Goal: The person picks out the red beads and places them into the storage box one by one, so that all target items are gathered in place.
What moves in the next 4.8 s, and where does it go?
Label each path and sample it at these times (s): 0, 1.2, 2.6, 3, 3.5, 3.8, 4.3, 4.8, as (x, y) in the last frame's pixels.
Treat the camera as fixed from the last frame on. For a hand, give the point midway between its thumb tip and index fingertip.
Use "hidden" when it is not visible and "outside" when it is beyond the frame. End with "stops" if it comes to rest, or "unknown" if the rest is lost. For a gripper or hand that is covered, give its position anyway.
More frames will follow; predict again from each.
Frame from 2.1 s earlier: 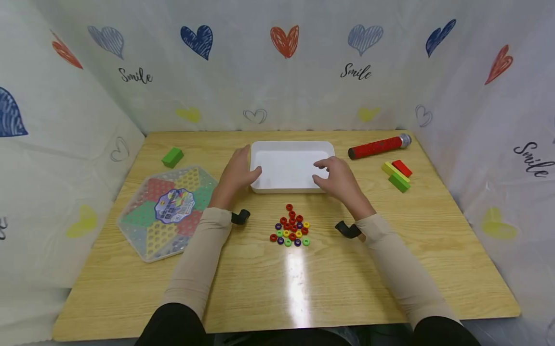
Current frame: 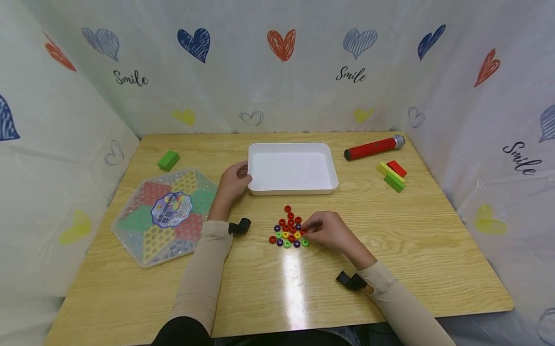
red bead: (304, 232) (305, 187) (302, 160) stops
right hand: (300, 237) (303, 189) (300, 163) (300, 165) (302, 163) (300, 166) (295, 184) (293, 206)

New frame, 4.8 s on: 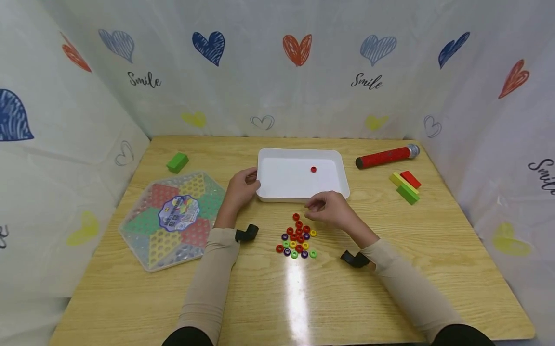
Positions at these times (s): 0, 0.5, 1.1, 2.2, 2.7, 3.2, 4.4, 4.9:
red bead: (306, 229) (306, 229) (306, 229) (314, 188) (313, 176) (313, 175) hidden hidden
right hand: (303, 214) (301, 228) (302, 232) (311, 192) (311, 180) stops

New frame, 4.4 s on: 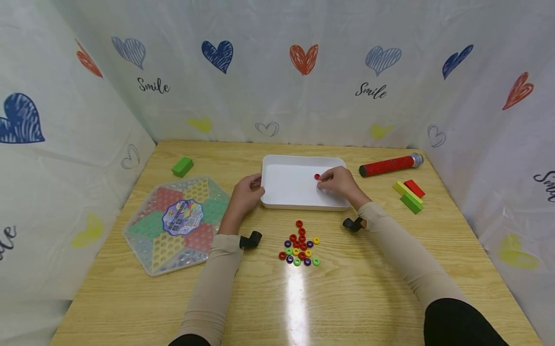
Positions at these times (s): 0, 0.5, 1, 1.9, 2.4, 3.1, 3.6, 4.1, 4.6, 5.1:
red bead: (302, 231) (302, 231) (302, 231) (302, 231) (302, 231) (305, 222) (309, 210) (311, 197) (313, 189) (313, 189)
right hand: (317, 184) (316, 184) (310, 195) (300, 230) (298, 234) (302, 227) (306, 214) (308, 201) (312, 192) (311, 192)

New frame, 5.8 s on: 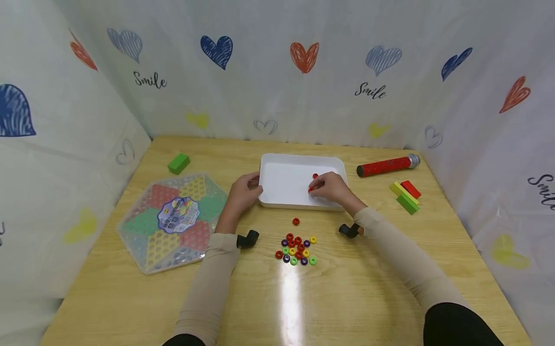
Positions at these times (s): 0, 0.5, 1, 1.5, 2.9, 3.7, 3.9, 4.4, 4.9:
red bead: (296, 221) (296, 221) (296, 221) (296, 221) (296, 221) (296, 221) (297, 222) (300, 211) (304, 194)
right hand: (309, 192) (311, 191) (306, 192) (300, 204) (293, 224) (292, 225) (293, 225) (297, 214) (301, 198)

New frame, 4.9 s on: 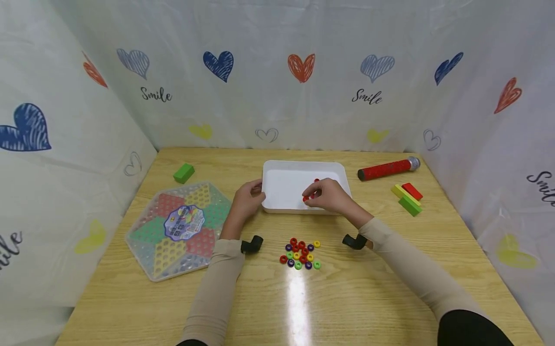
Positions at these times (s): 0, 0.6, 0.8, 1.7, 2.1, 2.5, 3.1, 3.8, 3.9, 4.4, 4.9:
red bead: (305, 198) (305, 186) stops
right hand: (302, 202) (302, 188) (301, 187) (304, 189) (305, 187) (305, 191) (300, 210) (296, 239) (296, 241) (297, 247) (299, 241)

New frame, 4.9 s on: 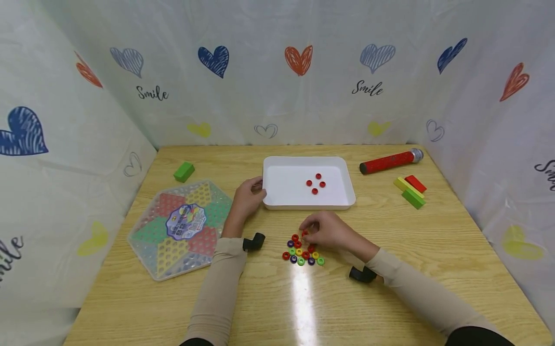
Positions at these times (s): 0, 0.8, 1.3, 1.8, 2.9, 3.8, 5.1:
red bead: (305, 233) (304, 195) stops
red bead: (295, 237) (295, 237) (295, 237) (295, 237) (295, 237) (295, 237) (294, 211)
right hand: (300, 238) (300, 197) (299, 191) (299, 193) (294, 200) (289, 236) (289, 215)

